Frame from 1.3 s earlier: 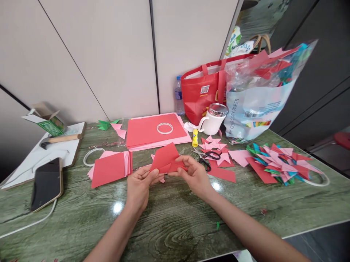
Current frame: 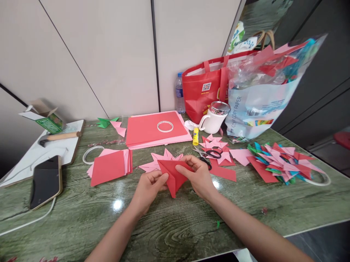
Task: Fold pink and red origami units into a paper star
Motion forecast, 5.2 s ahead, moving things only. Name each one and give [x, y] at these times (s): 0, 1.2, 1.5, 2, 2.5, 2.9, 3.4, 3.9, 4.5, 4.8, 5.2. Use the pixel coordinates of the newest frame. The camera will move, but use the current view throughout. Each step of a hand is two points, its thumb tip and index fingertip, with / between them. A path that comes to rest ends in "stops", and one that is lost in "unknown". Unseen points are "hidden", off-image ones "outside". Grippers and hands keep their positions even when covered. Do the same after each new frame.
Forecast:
folded red origami paper: [174, 175] [167, 188] [174, 192] [171, 197] [171, 203] [171, 201] [172, 198] [171, 195] [170, 186] stops
left hand: [170, 174]/[173, 174] [169, 175]/[166, 186] [174, 178]/[163, 192] [173, 178]/[171, 197] [172, 179]/[165, 197] [174, 183]/[175, 196] [178, 183]/[168, 195] [175, 180]/[167, 191] [169, 174]/[168, 172] [170, 175]/[171, 174] [173, 179]/[172, 173]
right hand: [177, 167]/[179, 164] [173, 176]/[163, 168] [174, 170]/[166, 172] [171, 178]/[164, 178] [173, 177]/[168, 184] [172, 176]/[170, 181] [170, 174]/[172, 174] [172, 182]/[169, 174] [172, 174]/[174, 168] [171, 176]/[174, 172] [171, 175]/[172, 175]

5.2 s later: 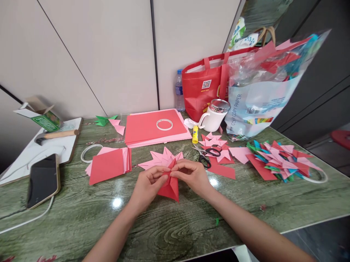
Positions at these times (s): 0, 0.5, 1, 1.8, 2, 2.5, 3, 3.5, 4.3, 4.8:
left hand: [172, 177]/[171, 171] [171, 177]/[170, 172] [172, 183]/[170, 174] [174, 182]/[170, 179] [174, 183]/[171, 180] [175, 184]/[174, 180] [174, 183]/[174, 179] [174, 184]/[176, 178] [173, 178]/[171, 174] [172, 177]/[169, 174]
right hand: [170, 173]/[172, 173] [169, 180]/[170, 174] [168, 179]/[170, 174] [175, 167]/[173, 168] [174, 167]/[175, 170] [174, 164]/[175, 170] [175, 164]/[176, 170] [175, 163]/[175, 168] [171, 169]/[173, 167] [170, 172]/[174, 173]

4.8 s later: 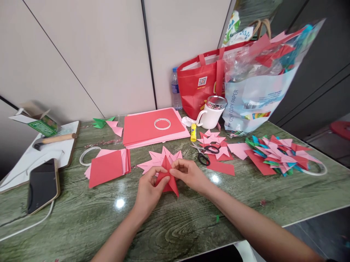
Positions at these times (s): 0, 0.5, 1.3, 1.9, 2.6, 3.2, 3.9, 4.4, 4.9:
folded red origami paper: [167, 178] [165, 179] [159, 176] [172, 186] [174, 197] [170, 189] [168, 187] [173, 167] [176, 155]
left hand: [171, 177]/[167, 174] [168, 175]/[163, 173] [163, 172]/[155, 169] [175, 178]/[168, 184] [178, 182]/[166, 197] [171, 174]/[165, 192] [164, 170]/[161, 190] [159, 167]/[161, 183] [152, 165]/[154, 168]
right hand: [168, 171]/[172, 172] [167, 178]/[171, 177] [165, 176]/[170, 178] [169, 170]/[171, 169] [168, 173]/[171, 178] [167, 173]/[170, 176] [165, 177]/[172, 180] [175, 161]/[178, 157] [179, 157]/[179, 153]

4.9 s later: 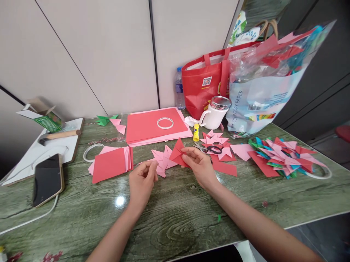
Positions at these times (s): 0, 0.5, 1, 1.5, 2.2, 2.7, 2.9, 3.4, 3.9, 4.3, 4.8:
folded red origami paper: [179, 154] [163, 178] [172, 160] [167, 167] [167, 180] [167, 176] stops
left hand: [155, 162]/[157, 166] [126, 170]/[118, 160] [126, 170]/[120, 165] [155, 161]/[154, 154] [172, 174]/[167, 164] [166, 174]/[167, 167] [166, 174]/[169, 166] [165, 175]/[170, 165] [169, 173]/[171, 160] [167, 173]/[171, 164] [165, 175]/[173, 167]
right hand: [182, 156]/[183, 152] [168, 176]/[168, 172] [175, 167]/[178, 153] [171, 174]/[172, 162] [172, 168]/[168, 164] [169, 170]/[172, 169] [169, 172]/[173, 170] stops

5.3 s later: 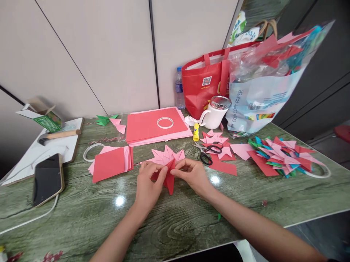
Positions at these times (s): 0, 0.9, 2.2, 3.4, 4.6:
folded red origami paper: [169, 177] [171, 191] [166, 179] [168, 175] [168, 183]
left hand: [166, 168]/[166, 173] [176, 178]/[171, 178] [170, 176]/[169, 174] [172, 174]/[169, 166] [173, 181]/[173, 169]
right hand: [170, 173]/[175, 171] [170, 169]/[176, 175] [173, 175]/[172, 171] [172, 170]/[173, 171] [175, 182]/[173, 181]

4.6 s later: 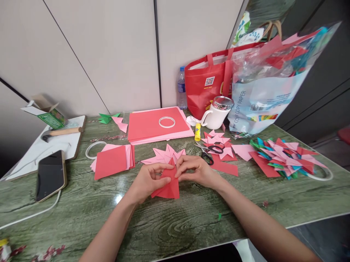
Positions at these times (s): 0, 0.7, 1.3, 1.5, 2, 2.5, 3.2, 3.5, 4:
folded red origami paper: [169, 181] [167, 175] [168, 169] [169, 168] [172, 165] [169, 164] [171, 168] [171, 170] [170, 175]
left hand: [174, 179]/[174, 168] [176, 177]/[174, 166] [180, 186]/[175, 167] [177, 182]/[176, 167] [173, 174]/[175, 165] [175, 171]/[173, 171] [169, 167]/[167, 167] [169, 167]/[167, 171] [171, 169]/[166, 163]
right hand: [176, 180]/[175, 179] [175, 175]/[176, 174] [177, 169]/[178, 167] [177, 167]/[180, 165] [179, 167]/[182, 166] [174, 172]/[177, 168] [174, 170]/[177, 170] [171, 177]/[173, 172] [170, 180]/[174, 177]

